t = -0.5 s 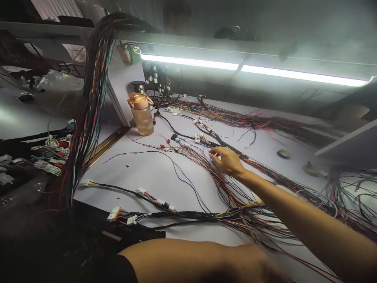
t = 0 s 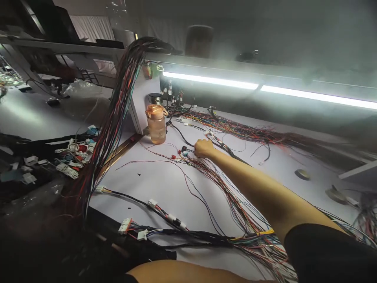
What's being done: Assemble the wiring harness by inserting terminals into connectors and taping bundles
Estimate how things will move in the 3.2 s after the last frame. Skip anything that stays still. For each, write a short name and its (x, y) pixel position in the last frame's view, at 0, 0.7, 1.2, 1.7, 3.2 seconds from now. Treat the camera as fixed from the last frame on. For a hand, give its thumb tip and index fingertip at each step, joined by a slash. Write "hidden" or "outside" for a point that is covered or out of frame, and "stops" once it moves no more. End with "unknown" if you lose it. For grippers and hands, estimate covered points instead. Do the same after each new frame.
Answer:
black connector with thin wires: (185, 149) (219, 102) (185, 105) (189, 84) (138, 182)
right hand: (192, 150)/(194, 146) (221, 115)/(224, 120) (215, 173)/(211, 159) (256, 172)/(245, 173) (233, 238)/(232, 224)

